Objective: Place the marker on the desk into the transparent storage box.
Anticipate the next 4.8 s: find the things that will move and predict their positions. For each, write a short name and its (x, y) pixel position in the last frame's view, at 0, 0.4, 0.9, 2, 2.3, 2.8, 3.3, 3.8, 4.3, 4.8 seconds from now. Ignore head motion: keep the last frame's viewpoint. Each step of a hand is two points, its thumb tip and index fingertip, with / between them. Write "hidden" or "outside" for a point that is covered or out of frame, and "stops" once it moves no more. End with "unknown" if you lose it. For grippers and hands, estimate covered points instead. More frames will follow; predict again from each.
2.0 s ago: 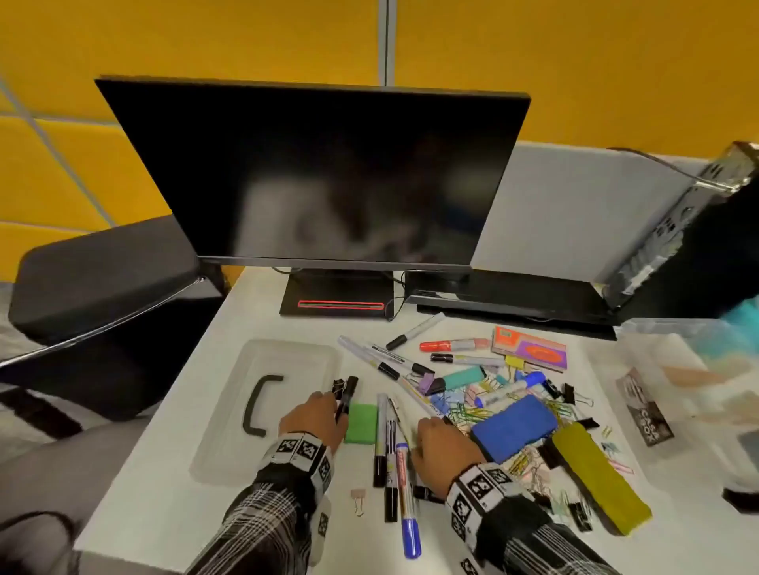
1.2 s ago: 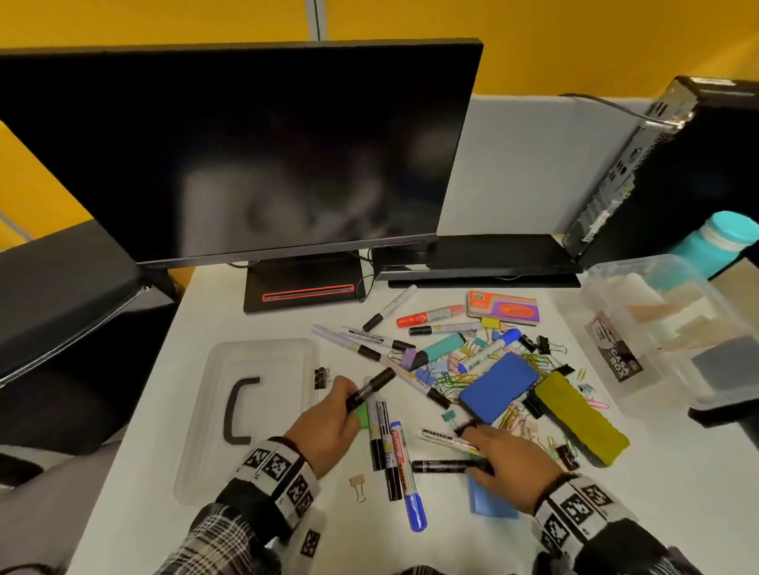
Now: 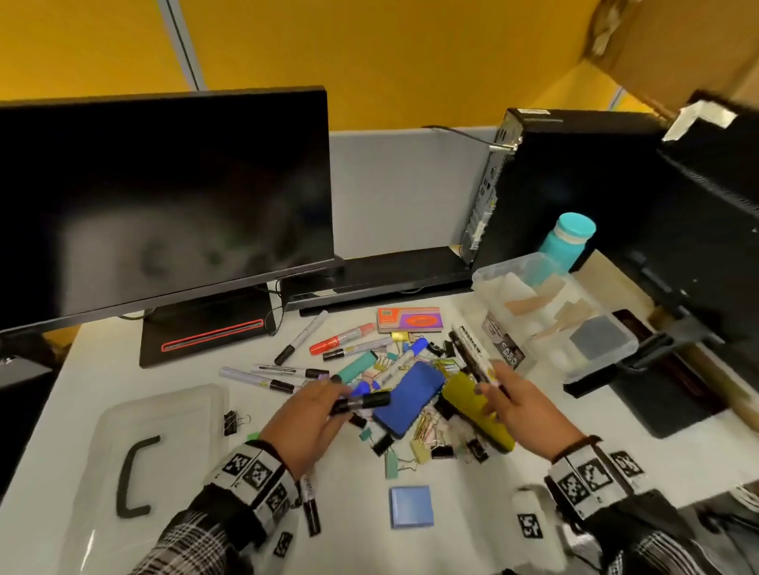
black marker: (359, 403) (369, 366) (374, 358) (530, 361) (567, 362) (567, 362) (567, 362) (567, 362) (567, 362) hidden
blue-capped white marker: (357, 391) (367, 358) (383, 371) (527, 360) (560, 358) stops
pair of black and white markers: (473, 357) (569, 322) (557, 356) stops
blue-capped white marker: (400, 363) (400, 363) (400, 363) hidden hidden (392, 371) (371, 356) (352, 342) (370, 317) (613, 303)
black-capped gray marker: (357, 349) (357, 349) (357, 349) (357, 349) (357, 349) (357, 349) (357, 349) (341, 351) (362, 302) (588, 304)
bunch of black-capped gray markers: (259, 381) (259, 381) (259, 381) (259, 381) (259, 381) (259, 381) (258, 378) (271, 386) (277, 393) (304, 372)
left hand: (352, 407)/(357, 388) (371, 377)/(372, 372) (390, 369)/(390, 362) (581, 352)/(576, 343) (535, 343)/(553, 328) (311, 434)/(328, 407) (310, 443)/(328, 399) (251, 395)/(262, 375) (263, 385)/(276, 369) (301, 372)/(308, 359)
right hand: (481, 382)/(470, 369) (590, 317)/(581, 319) (579, 347)/(551, 341) (611, 338)/(619, 315) (613, 335)/(619, 315) (419, 368)/(406, 361) (392, 372)/(384, 352) (359, 349)/(356, 334) (358, 322)/(369, 316) (589, 299)/(585, 315)

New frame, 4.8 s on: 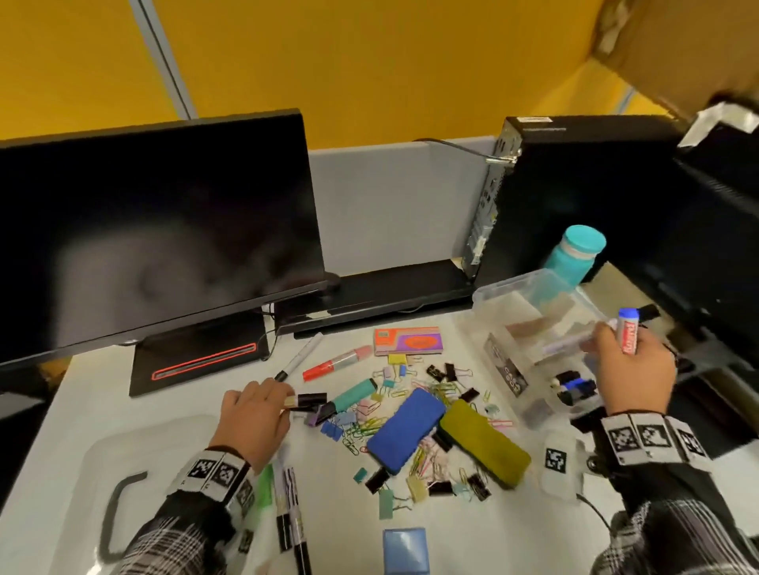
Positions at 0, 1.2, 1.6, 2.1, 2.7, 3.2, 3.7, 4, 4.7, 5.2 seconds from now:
blue-capped white marker: (627, 331) (564, 399) (576, 389) hidden hidden hidden hidden hidden hidden hidden
black-capped gray marker: (599, 332) hidden (570, 378) hidden hidden hidden hidden hidden hidden hidden
bunch of black-capped gray markers: (296, 402) (334, 405) (416, 399) (602, 377) (573, 384) stops
black-capped white marker: (290, 398) (290, 398) (290, 398) (290, 398) (290, 398) (301, 400) (298, 407) (285, 393) (310, 512) (315, 502)
pair of black-capped markers: (289, 516) (289, 516) (289, 516) (289, 516) (289, 516) (289, 516) (289, 516) (289, 516) (302, 529) (319, 522)
teal highlighter: (349, 398) (349, 398) (349, 398) (349, 398) (349, 398) (349, 398) (335, 407) (334, 407) (338, 406) (399, 341)
left hand: (291, 406)/(298, 391) (331, 423)/(336, 398) (413, 424)/(428, 388) (594, 384)/(587, 372) (532, 377)/(547, 358) (287, 422)/(303, 388) (284, 405)/(294, 394) (283, 397)/(287, 387) (273, 554)/(296, 524) (277, 540)/(292, 515)
right hand: (599, 327)/(596, 344) (572, 389)/(546, 389) (626, 368)/(636, 341) (620, 371)/(643, 346) (623, 374)/(640, 348) (414, 414)/(406, 400) (358, 406)/(336, 388) (343, 412)/(332, 389) (338, 408)/(331, 393) (384, 344)/(386, 329)

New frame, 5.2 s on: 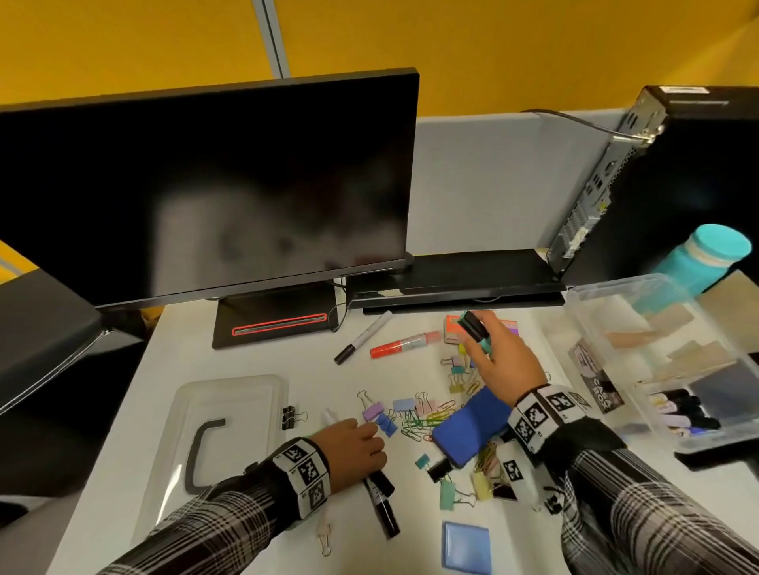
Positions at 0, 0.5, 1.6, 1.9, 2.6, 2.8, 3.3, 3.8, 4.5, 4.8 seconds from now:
black-capped white marker: (375, 478) (361, 406) (281, 387) (316, 385) (376, 382) (369, 384) (380, 393) (403, 398) (554, 390) (701, 390)
pair of black-capped markers: (377, 498) (364, 411) (297, 368) (341, 383) (425, 394) (421, 395) (439, 402) (472, 404) (660, 393) outside
teal highlighter: (478, 332) (391, 350) (354, 340) (484, 319) (745, 369) (739, 371) (748, 367) (703, 398) (684, 410) (684, 410)
red marker: (404, 345) (378, 352) (346, 330) (473, 297) (679, 357) (743, 375) (685, 410) (697, 415) (713, 424) (713, 424)
slim black-capped gray marker: (363, 337) (363, 337) (335, 343) (461, 304) (673, 380) (672, 383) (662, 383) hidden hidden hidden
left hand: (336, 506)/(353, 486) (358, 407)/(366, 396) (297, 365)/(310, 370) (341, 375)/(350, 385) (414, 385)/(416, 391) (410, 388)/(412, 394) (425, 395)/(427, 398) (450, 401)/(455, 408) (618, 409)/(614, 397) (727, 396)/(703, 381)
right hand: (463, 333)/(465, 318) (404, 354)/(393, 340) (359, 344)/(354, 326) (466, 324)/(473, 320) (710, 377)/(740, 387) (700, 387)/(718, 390) (722, 375)/(729, 391) (727, 357)/(736, 394) outside outside/(757, 377)

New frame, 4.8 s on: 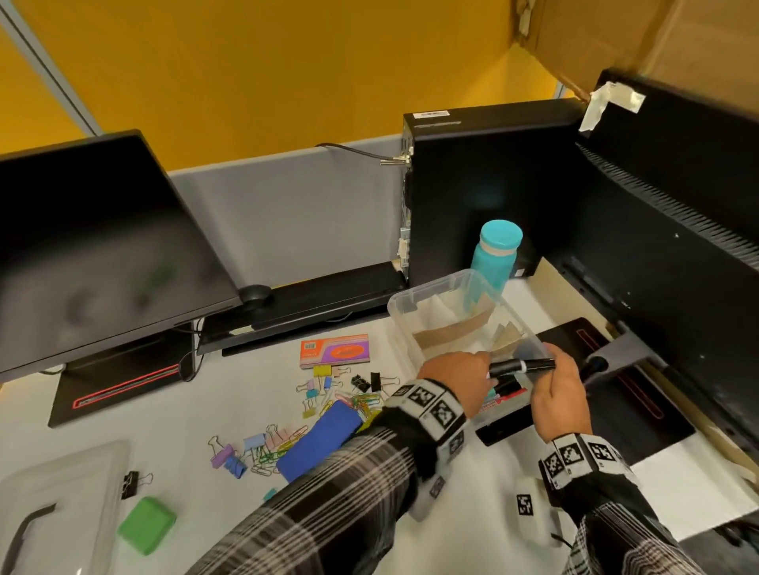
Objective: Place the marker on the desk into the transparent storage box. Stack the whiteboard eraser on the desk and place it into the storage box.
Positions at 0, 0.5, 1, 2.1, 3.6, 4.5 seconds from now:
pair of black-capped markers: (519, 368) (514, 372) hidden hidden (475, 401) (475, 401)
blue whiteboard eraser: (320, 442) (320, 442) (320, 442) hidden (229, 438) (250, 435)
olive-yellow whiteboard eraser: (381, 455) (381, 455) (381, 455) (381, 455) (276, 465) (253, 478)
left hand: (495, 372)/(485, 362) (487, 378)/(476, 372) (508, 389)/(498, 375) (364, 394)/(376, 366) (218, 447)/(245, 424) (243, 443)/(245, 440)
right hand: (545, 363)/(539, 347) (545, 358)/(538, 343) (549, 359)/(541, 344) (445, 394)/(444, 365) (283, 492)/(282, 423) (264, 500)/(253, 439)

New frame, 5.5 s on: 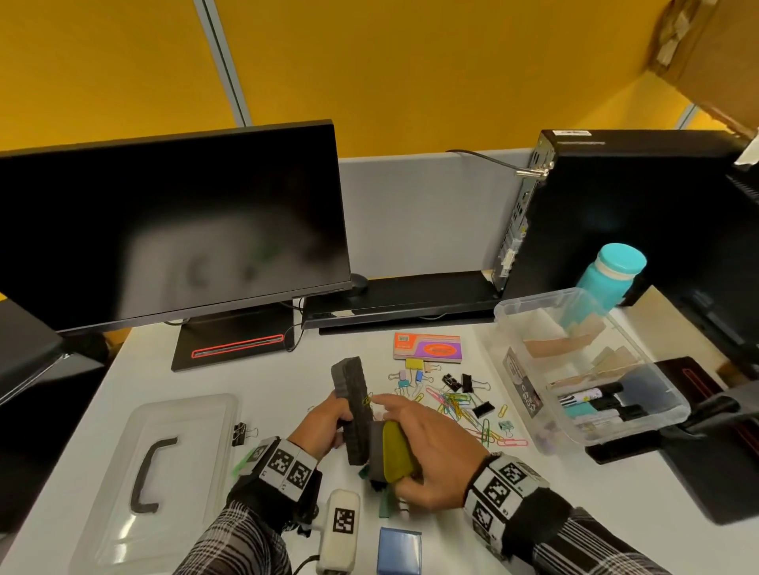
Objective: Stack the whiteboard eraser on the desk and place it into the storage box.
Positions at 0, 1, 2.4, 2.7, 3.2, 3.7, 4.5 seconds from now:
blue whiteboard eraser: (352, 410) (344, 417) (339, 427) (314, 423) (304, 436) (306, 424) (318, 427)
olive-yellow whiteboard eraser: (391, 452) (407, 400) (361, 423) (335, 408) (327, 422) (327, 409) (330, 410)
orange and purple whiteboard eraser: (427, 347) (427, 347) (427, 347) (427, 347) (424, 346) (416, 342) (355, 400)
left hand: (354, 411)/(360, 401) (352, 425)/(359, 409) (354, 431)/(364, 407) (327, 424)/(339, 397) (317, 438)/(332, 417) (322, 422)/(334, 396) (330, 415)/(350, 392)
right hand: (388, 479)/(375, 411) (415, 388)/(403, 381) (379, 435)/(364, 394) (403, 466)/(371, 440) (431, 362)/(430, 333) (427, 343)/(415, 345) (354, 396)/(339, 384)

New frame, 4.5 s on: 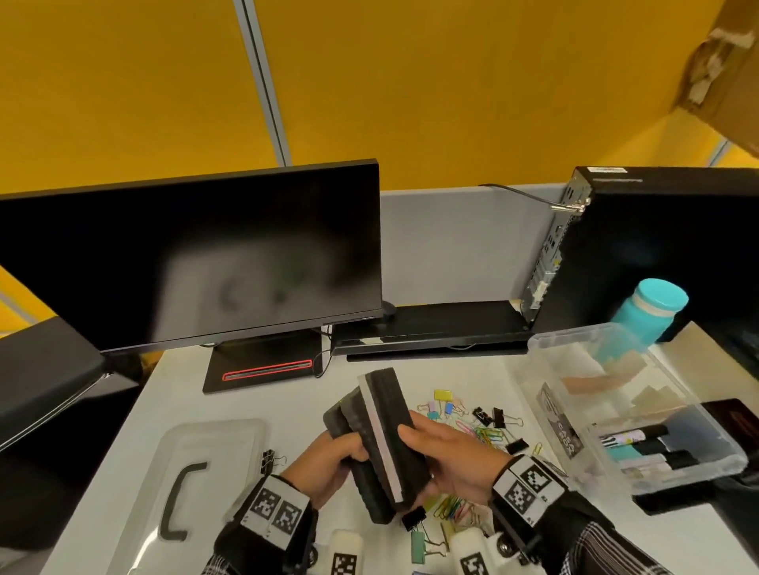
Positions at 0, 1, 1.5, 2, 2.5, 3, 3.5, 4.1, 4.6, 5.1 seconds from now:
blue whiteboard eraser: (357, 462) (490, 374) (581, 358) (650, 369) (637, 375) (625, 380) (616, 397) (613, 404) (603, 403) (603, 403)
olive-yellow whiteboard eraser: (369, 445) (492, 390) (591, 375) (661, 383) (648, 388) (634, 394) (626, 407) (624, 413) (609, 415) (609, 415)
orange and purple whiteboard eraser: (394, 435) (499, 409) (605, 394) (672, 398) (661, 402) (644, 406) (637, 415) hidden hidden hidden
left hand: (371, 451)/(386, 426) (448, 355)/(452, 359) (557, 333)/(538, 343) (621, 412)/(618, 354) (609, 416)/(600, 366) (606, 416)/(580, 373) (606, 408)/(580, 406) (607, 410)/(576, 419) (439, 393)/(439, 391) (310, 513)/(287, 457)
right hand: (395, 432)/(377, 418) (490, 422)/(496, 362) (589, 404)/(584, 353) (672, 409)/(647, 354) (656, 409)/(637, 363) (648, 419)/(634, 371) (634, 400)/(630, 407) (616, 391)/(613, 399) (599, 390)/(603, 397) outside

